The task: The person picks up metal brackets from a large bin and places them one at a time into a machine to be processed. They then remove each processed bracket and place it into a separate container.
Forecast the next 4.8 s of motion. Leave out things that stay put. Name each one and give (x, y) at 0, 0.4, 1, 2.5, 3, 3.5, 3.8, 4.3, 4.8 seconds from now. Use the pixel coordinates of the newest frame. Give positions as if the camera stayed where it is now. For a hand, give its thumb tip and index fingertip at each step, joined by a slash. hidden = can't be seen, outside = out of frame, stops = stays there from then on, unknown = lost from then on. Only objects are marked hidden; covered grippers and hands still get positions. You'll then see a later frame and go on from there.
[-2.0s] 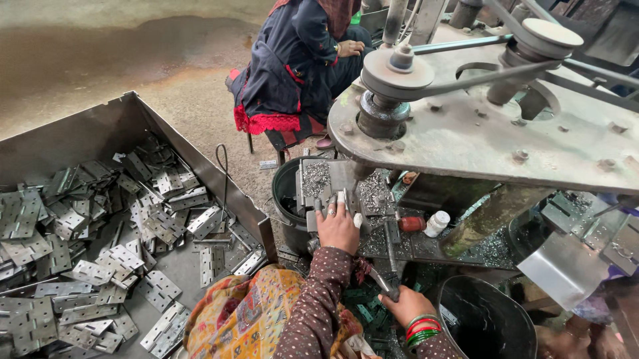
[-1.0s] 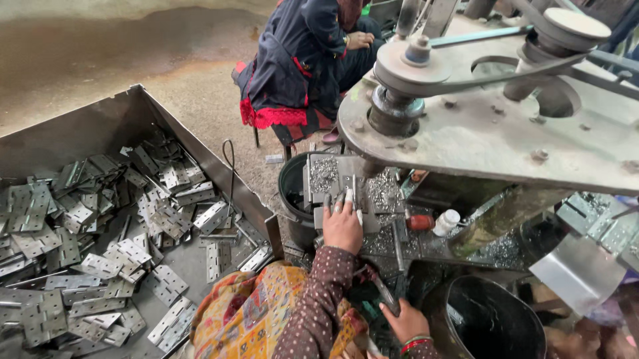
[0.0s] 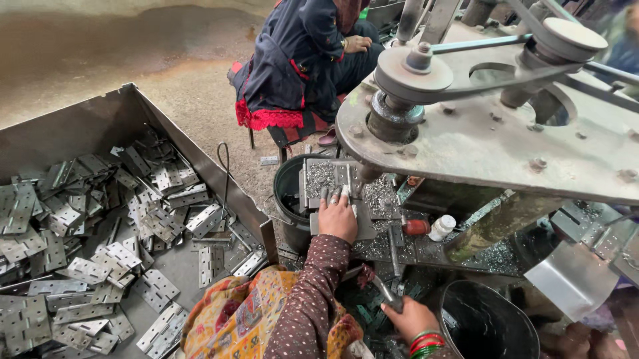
steel hinge bracket: (346, 181) (345, 177) (348, 179) (348, 175) (348, 175) (348, 175) (348, 175) (347, 166) (345, 162)
steel hinge bracket: hidden hidden hidden (127, 250) (296, 241) (354, 213) (350, 203) (351, 198) (349, 193)
left hand: (352, 209)/(349, 211) (349, 206)/(347, 207) (351, 219)/(351, 218) (136, 274)/(142, 258) (291, 267)/(302, 253) (357, 240)/(352, 236) (353, 230)/(349, 222) (353, 224)/(350, 219) (354, 223)/(351, 224)

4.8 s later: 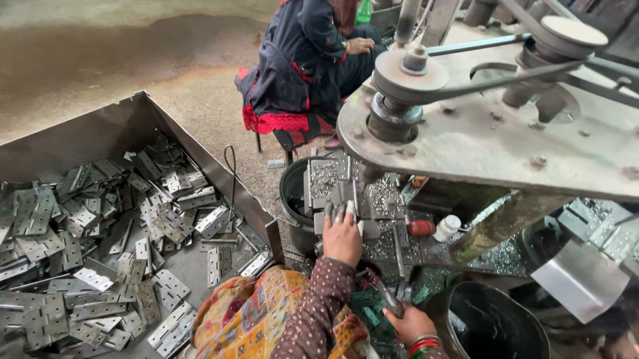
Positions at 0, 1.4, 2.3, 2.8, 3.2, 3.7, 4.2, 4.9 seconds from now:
steel hinge bracket: (352, 196) (350, 192) (349, 212) (355, 207) (355, 204) (355, 198) (352, 188) (352, 181)
left hand: (357, 227)/(354, 228) (355, 225)/(354, 226) (346, 228)/(341, 215) (359, 231)/(356, 225) (358, 232)/(355, 226) (359, 218)/(354, 217) (353, 213)/(351, 212) (356, 212)/(354, 213)
right hand: (384, 307)/(401, 307) (387, 305)/(403, 308) (387, 302)/(406, 305) (386, 304)/(405, 307) (385, 307)/(398, 313) (382, 312)/(397, 320) (383, 312)/(401, 320) (381, 313)/(395, 324)

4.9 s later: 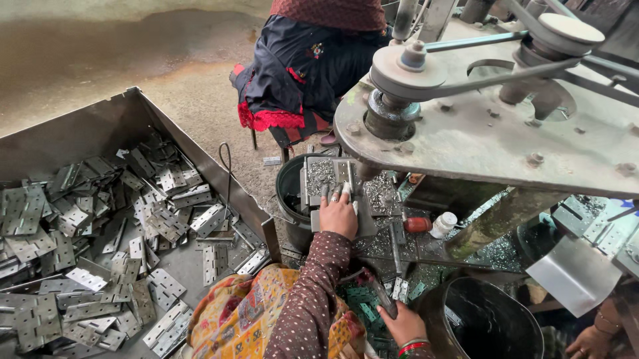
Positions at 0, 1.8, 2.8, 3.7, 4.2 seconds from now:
metal machine lever handle: (383, 295) hidden (391, 287) stops
steel hinge bracket: (347, 177) (352, 180) (352, 180) (351, 169) (351, 164)
steel hinge bracket: hidden (161, 282) (361, 223) (354, 201) (356, 195)
left hand: (352, 208)/(350, 209) (177, 287)/(162, 272) (368, 254)/(361, 240) (358, 223)/(354, 218) (357, 223)/(354, 218)

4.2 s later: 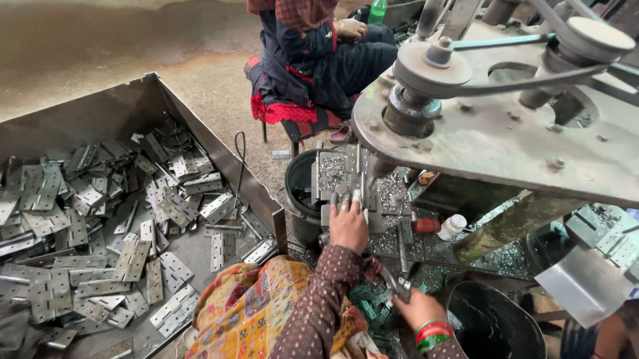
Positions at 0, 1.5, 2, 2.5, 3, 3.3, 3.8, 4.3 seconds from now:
steel hinge bracket: (360, 189) (368, 224) (352, 206) (360, 203) (359, 195) (359, 191) (358, 185) (359, 180)
left hand: (360, 218)/(358, 213) (363, 248)/(361, 229) (361, 227)/(361, 220) (366, 230)/(361, 222) (363, 221)/(359, 213) (361, 214)/(358, 208) stops

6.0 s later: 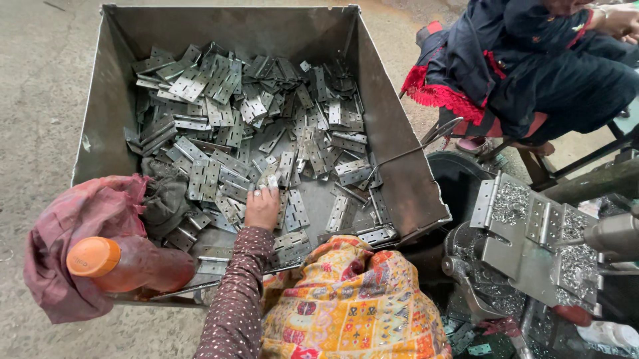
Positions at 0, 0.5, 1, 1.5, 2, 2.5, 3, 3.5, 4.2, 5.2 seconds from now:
metal machine lever handle: hidden outside (503, 357) (501, 357) outside outside outside (482, 358) (508, 352) (503, 355)
steel hinge bracket: (268, 182) (360, 228) (536, 289) (522, 257) (527, 255) (533, 246) (531, 239) (535, 226) (536, 300) (529, 265)
left hand: (273, 195)/(272, 191) (343, 233)/(336, 211) (508, 306)/(500, 277) (516, 289)/(511, 274) (515, 287)/(510, 274) (521, 274)/(512, 267) (514, 265)/(507, 262) (517, 255)/(511, 254) (525, 326)/(519, 301) (533, 297)/(518, 278)

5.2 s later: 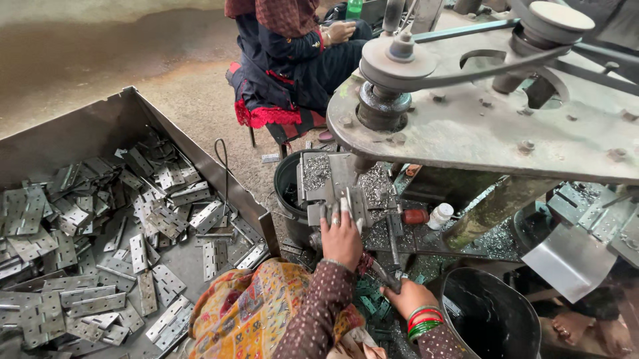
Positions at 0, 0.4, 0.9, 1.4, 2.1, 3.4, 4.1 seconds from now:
metal machine lever handle: (385, 276) (383, 285) (382, 279) (385, 276) (384, 290) (382, 295) (406, 268)
steel hinge bracket: (347, 202) (342, 194) (344, 193) (345, 188) (344, 183) (346, 175) (360, 167)
left hand: (360, 223)/(349, 216) (347, 217)/(343, 211) (348, 220)/(344, 215) (348, 220)/(346, 220) (346, 209)/(343, 207) (348, 204)/(347, 205) (190, 298)/(181, 289)
right hand: (381, 290)/(400, 292) (378, 291)/(394, 299) (377, 293)/(394, 298) (384, 292)/(400, 293) (379, 301)/(393, 304) (376, 304)/(390, 310) (390, 276)/(413, 278)

